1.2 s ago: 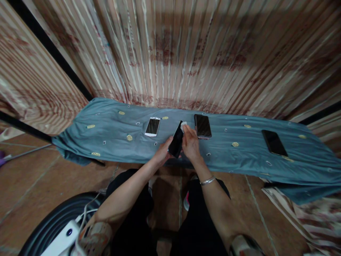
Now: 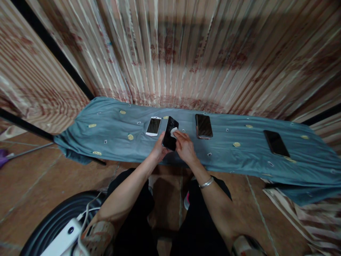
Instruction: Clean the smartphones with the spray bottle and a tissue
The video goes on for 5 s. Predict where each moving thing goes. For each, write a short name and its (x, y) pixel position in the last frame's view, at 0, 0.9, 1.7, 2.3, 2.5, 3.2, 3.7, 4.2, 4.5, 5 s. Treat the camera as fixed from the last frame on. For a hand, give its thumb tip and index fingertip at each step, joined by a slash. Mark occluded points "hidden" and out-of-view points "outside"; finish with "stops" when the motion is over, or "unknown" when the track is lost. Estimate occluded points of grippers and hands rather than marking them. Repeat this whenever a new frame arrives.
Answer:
black smartphone: (170, 134) (165, 128) (175, 135) (178, 142) (179, 142) (178, 139) (176, 135) (174, 133) (171, 132) (168, 131)
white tissue: (174, 132) (164, 139) (173, 130) (182, 124) (184, 123) (188, 128) (186, 132) (182, 136) (180, 138) (175, 144)
left hand: (164, 132)/(172, 134) (159, 128)/(166, 132) (169, 135)/(175, 136) (177, 139)/(181, 144) (178, 140)/(182, 145) (176, 137)/(180, 142) (173, 134)/(178, 138) (170, 133)/(173, 138) (168, 132)/(172, 135) (163, 129)/(168, 130)
right hand: (178, 141)/(171, 132) (170, 148)/(161, 140) (176, 140)/(168, 132) (186, 132)/(180, 124) (187, 130)/(181, 123) (189, 129)/(185, 127) (185, 129)/(185, 134) (181, 132)/(182, 138) (177, 134)/(178, 139) (174, 137)/(172, 140)

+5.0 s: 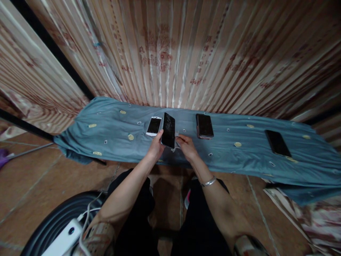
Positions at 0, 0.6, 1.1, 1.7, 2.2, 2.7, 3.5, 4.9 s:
black smartphone: (168, 131) (166, 129) (166, 127) (161, 125) (161, 124) (160, 123) (167, 127) (177, 142)
white tissue: (175, 144) (174, 146) (172, 147) (168, 151) (168, 151) (166, 146) (163, 138) (182, 128)
left hand: (163, 129)/(168, 130) (160, 128)/(166, 128) (162, 126)/(167, 127) (166, 130)/(163, 126) (166, 131)/(159, 125) (166, 129)/(161, 127) (163, 126)/(165, 133) (179, 140)/(179, 138)
right hand: (175, 137)/(173, 140) (173, 139)/(173, 144) (172, 141)/(171, 143) (166, 144)/(168, 146) (166, 145)/(167, 145) unknown

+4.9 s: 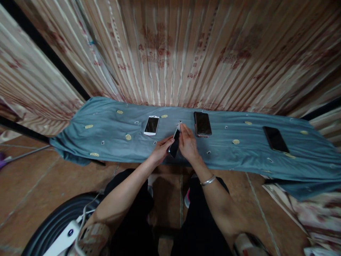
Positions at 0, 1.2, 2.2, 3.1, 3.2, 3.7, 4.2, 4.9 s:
black smartphone: (175, 142) (176, 140) (173, 138) (163, 128) (162, 128) (161, 127) (169, 133) (177, 141)
white tissue: (179, 127) (181, 125) (179, 128) (167, 138) (166, 139) (163, 141) (170, 135) (180, 130)
left hand: (176, 139)/(177, 137) (175, 139)/(177, 136) (173, 138)/(175, 134) (162, 128)/(162, 128) (160, 127)/(161, 127) (159, 125)/(161, 126) (168, 132)/(170, 134) (177, 139)/(178, 137)
right hand: (181, 135)/(178, 123) (183, 133)/(180, 124) (181, 135)/(177, 126) (171, 143)/(164, 136) (170, 144)/(163, 137) (168, 146)/(161, 139) (174, 141)/(167, 133) (183, 134)/(177, 129)

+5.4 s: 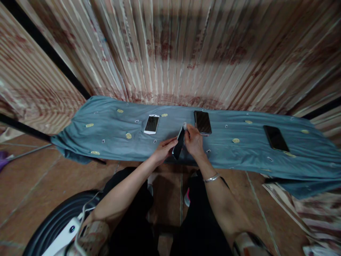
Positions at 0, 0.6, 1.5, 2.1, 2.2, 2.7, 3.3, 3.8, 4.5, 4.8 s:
black smartphone: (179, 143) (174, 140) (170, 130) (166, 129) (165, 129) (165, 129) (166, 130) (169, 132) (175, 140) (174, 141)
white tissue: (185, 127) (176, 129) (167, 136) (165, 138) (164, 139) (165, 138) (167, 138) (169, 136) (178, 130) (176, 131)
left hand: (179, 141)/(181, 138) (175, 137)/(176, 139) (166, 130)/(167, 135) (162, 126)/(163, 133) (161, 126)/(163, 132) (160, 127)/(163, 131) (162, 127)/(164, 132) (167, 130)/(168, 134) (176, 137)/(177, 136) (177, 137)/(177, 135)
right hand: (186, 131)/(182, 125) (179, 136)/(173, 127) (170, 142)/(163, 134) (169, 144)/(161, 137) (169, 144)/(161, 137) (170, 143)/(163, 137) (169, 142)/(163, 138) (171, 140)/(166, 135) (180, 135)/(175, 128) (180, 137)/(173, 127)

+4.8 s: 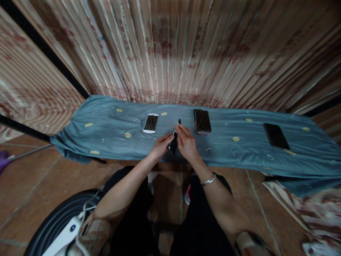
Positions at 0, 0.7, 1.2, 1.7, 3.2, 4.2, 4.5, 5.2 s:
black smartphone: (174, 139) (179, 141) (178, 138) (173, 134) (166, 128) (164, 128) (165, 128) (168, 130)
white tissue: (175, 129) (186, 125) (186, 126) (179, 130) (169, 136) (168, 138) (172, 141) (178, 140)
left hand: (176, 136)/(176, 134) (180, 142)/(179, 138) (178, 140)/(178, 136) (174, 135)/(173, 131) (165, 127)/(164, 128) (161, 125)/(162, 128) (163, 125)/(163, 128) (165, 127)/(167, 130)
right hand: (179, 135)/(173, 126) (187, 129)/(184, 121) (185, 130)/(182, 124) (179, 133)/(175, 128) (171, 140)/(166, 134) (170, 142)/(164, 136) (175, 142)/(168, 137) (182, 136)/(176, 134)

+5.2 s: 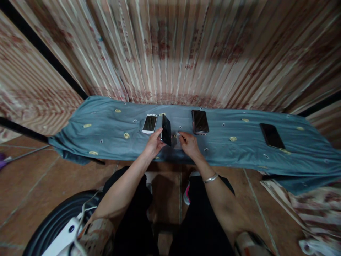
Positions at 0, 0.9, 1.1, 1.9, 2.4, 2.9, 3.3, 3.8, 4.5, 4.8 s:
black smartphone: (166, 130) (178, 138) (180, 138) (178, 134) (174, 133) (174, 136) (177, 132) (174, 130) (178, 137) (179, 138)
white tissue: (176, 140) (181, 125) (186, 124) (189, 140) (185, 140) (184, 140) (184, 139) (180, 128) (180, 122) (183, 120)
left hand: (163, 128)/(165, 130) (179, 137)/(180, 134) (180, 138)/(182, 137) (171, 134)/(177, 134) (166, 134)/(170, 133) (175, 136)/(171, 130) (181, 145)/(172, 124) (178, 137)/(170, 127) (181, 141)/(174, 131) (182, 143)/(176, 133)
right hand: (180, 136)/(175, 134) (183, 131)/(179, 124) (188, 128)/(184, 122) (189, 125)/(188, 127) (183, 126)/(185, 130) (182, 125)/(183, 131) (183, 123)/(185, 131) (179, 131)/(175, 126) (182, 133)/(178, 121) (185, 129)/(181, 118)

